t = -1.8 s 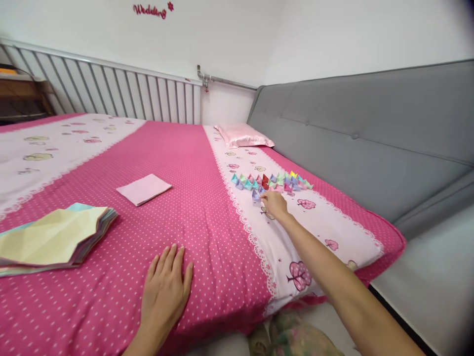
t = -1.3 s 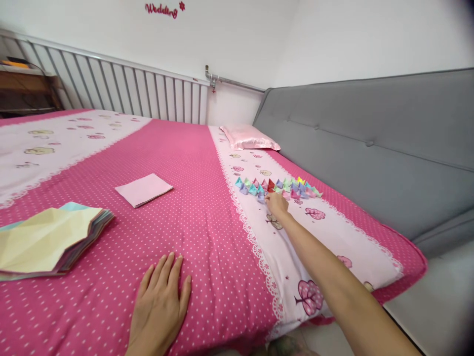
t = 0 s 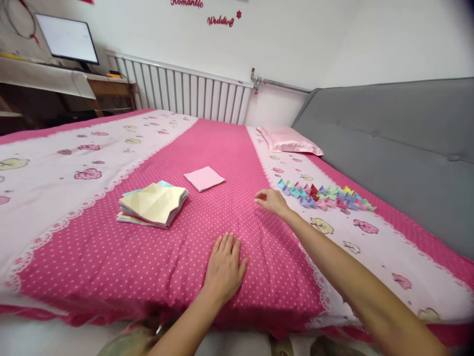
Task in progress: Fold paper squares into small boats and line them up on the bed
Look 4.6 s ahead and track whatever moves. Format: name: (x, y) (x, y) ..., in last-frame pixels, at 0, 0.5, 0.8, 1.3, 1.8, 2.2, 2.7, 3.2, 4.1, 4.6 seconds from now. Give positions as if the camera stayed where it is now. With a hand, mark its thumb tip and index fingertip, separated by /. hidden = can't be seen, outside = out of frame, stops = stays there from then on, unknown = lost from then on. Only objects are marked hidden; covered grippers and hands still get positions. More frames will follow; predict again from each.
pink paper square: (204, 178) (204, 178) (203, 179) (203, 179) (211, 175) (246, 231) (257, 245) (250, 240) (254, 243) (257, 244)
left hand: (246, 258)/(240, 240) (235, 264)/(236, 246) (233, 267)/(234, 249) (233, 267)/(234, 248) (232, 267)/(234, 249) (205, 239)/(206, 236) (251, 242)/(253, 226) (250, 242)/(248, 226) (231, 243)/(238, 232) (236, 249)/(244, 237)
right hand: (255, 200)/(255, 199) (197, 192)/(202, 182) (195, 194)/(201, 185) (199, 188)/(201, 187) (217, 176)/(218, 175) (273, 244)/(268, 243) (268, 242)/(265, 220) (254, 242)/(256, 225) (285, 251)/(277, 238) (287, 252)/(276, 236)

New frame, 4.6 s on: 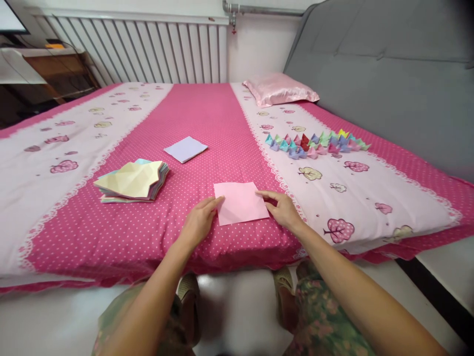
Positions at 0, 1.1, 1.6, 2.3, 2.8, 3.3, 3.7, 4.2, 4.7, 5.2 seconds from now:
left hand: (216, 209)/(224, 198) (217, 214)/(221, 210) (219, 204)/(215, 213) (228, 210)/(237, 201) (236, 220)/(236, 200) (238, 221)/(232, 200) (236, 223)/(218, 198) (231, 223)/(213, 199) unknown
right hand: (267, 204)/(256, 192) (260, 206)/(256, 205) (255, 198)/(259, 205) (254, 200)/(260, 198) (224, 215)/(221, 199) (231, 213)/(235, 195) (236, 214)/(245, 192) (245, 210)/(254, 190) (250, 207)/(251, 186) (252, 203)/(249, 190)

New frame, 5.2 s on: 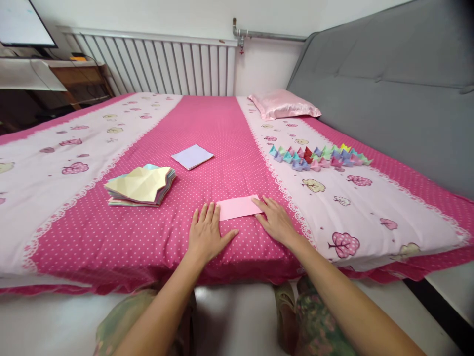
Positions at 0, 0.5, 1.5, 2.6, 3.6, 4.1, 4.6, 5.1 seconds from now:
pink paper square: (238, 207) (239, 207) (237, 208) (227, 218) (229, 209) (229, 210) (230, 207) (237, 211)
right hand: (257, 212)/(254, 198) (257, 212)/(254, 200) (257, 212)/(254, 200) (248, 227)/(235, 228) (246, 221)/(249, 223) (245, 222)/(253, 215) (241, 230)/(240, 223) (238, 230)/(236, 232)

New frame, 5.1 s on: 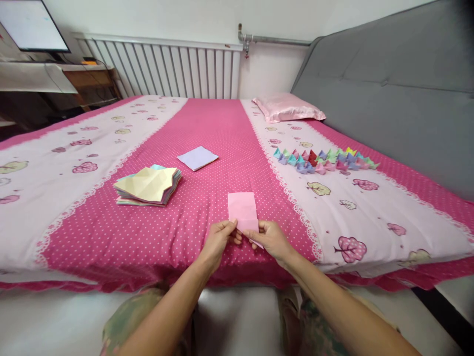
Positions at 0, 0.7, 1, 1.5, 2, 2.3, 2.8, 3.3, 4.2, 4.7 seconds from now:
pink paper square: (243, 212) (237, 208) (236, 206) (244, 213) (248, 221) (244, 218) (242, 212) (244, 212) (246, 219) (247, 219)
left hand: (239, 220)/(242, 232) (231, 214)/(229, 231) (232, 213)/(235, 221) (228, 222)/(233, 207) (235, 220)/(241, 215) (238, 224)/(240, 214) (241, 226)/(243, 214) (247, 228)/(246, 218) (249, 233)/(248, 238) (250, 230)/(249, 235)
right hand: (244, 231)/(242, 233) (246, 239)/(243, 225) (246, 233)/(244, 223) (256, 222)/(264, 195) (257, 229)/(248, 222) (254, 229)/(246, 226) (251, 226)/(248, 225) (254, 222)/(259, 220) (254, 223)/(254, 225) (258, 219)/(255, 223)

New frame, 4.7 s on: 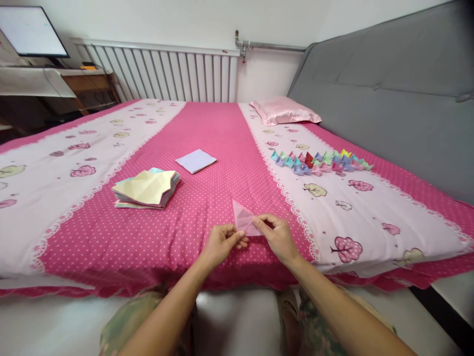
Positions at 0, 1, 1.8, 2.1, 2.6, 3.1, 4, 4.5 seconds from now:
pink paper square: (245, 221) (235, 211) (249, 232) (249, 233) (251, 234) (253, 235) (237, 231) (236, 233)
left hand: (248, 232)/(247, 237) (230, 218)/(230, 219) (240, 225)/(237, 235) (241, 225)/(238, 236) (241, 226)/(237, 236) (243, 223)/(245, 223) (235, 225)/(238, 212) (237, 224)/(244, 216)
right hand: (256, 220)/(253, 224) (252, 227)/(247, 213) (258, 224)/(254, 214) (255, 225)/(253, 214) (251, 229)/(250, 215) (246, 231)/(245, 218) (250, 231)/(234, 218) (248, 231)/(237, 223)

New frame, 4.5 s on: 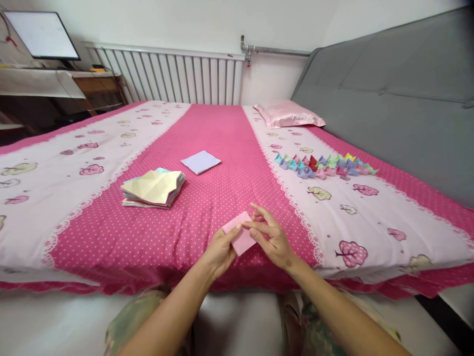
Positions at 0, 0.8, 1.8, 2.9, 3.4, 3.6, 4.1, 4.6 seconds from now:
pink paper square: (241, 233) (252, 236) (263, 223) (242, 234) (240, 231) (240, 231) (240, 231) (246, 233)
left hand: (243, 224)/(249, 217) (260, 240)/(262, 236) (253, 236)/(253, 239) (244, 224)/(246, 232) (236, 220)/(239, 225) (234, 221)/(237, 225) (236, 221)/(240, 226) (245, 225)/(253, 227)
right hand: (253, 231)/(243, 223) (258, 220)/(256, 222) (267, 207)/(265, 210) (251, 225)/(250, 218) (260, 238)/(245, 223) (254, 239)/(244, 227) (253, 235)/(243, 230) (248, 231)/(248, 231)

